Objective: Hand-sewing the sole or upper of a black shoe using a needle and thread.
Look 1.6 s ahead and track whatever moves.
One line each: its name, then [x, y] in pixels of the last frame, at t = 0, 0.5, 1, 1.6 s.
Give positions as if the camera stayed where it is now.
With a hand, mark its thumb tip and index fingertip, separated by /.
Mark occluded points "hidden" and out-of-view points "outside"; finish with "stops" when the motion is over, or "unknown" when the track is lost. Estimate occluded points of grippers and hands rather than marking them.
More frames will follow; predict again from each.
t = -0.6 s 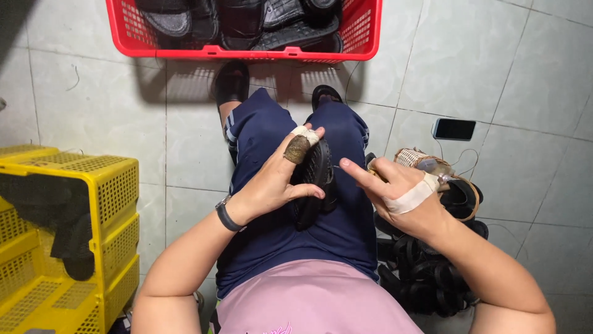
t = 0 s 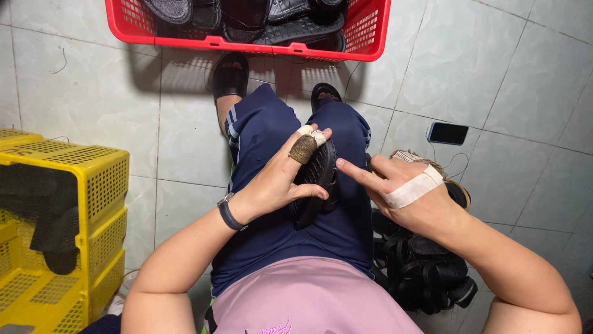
left hand: [333, 199]/[331, 132] [333, 199]/[330, 132] [332, 200]/[326, 136] [330, 197]/[313, 131]
right hand: [369, 180]/[339, 161] [371, 181]/[340, 161] [366, 183]/[331, 161] [357, 178]/[327, 151]

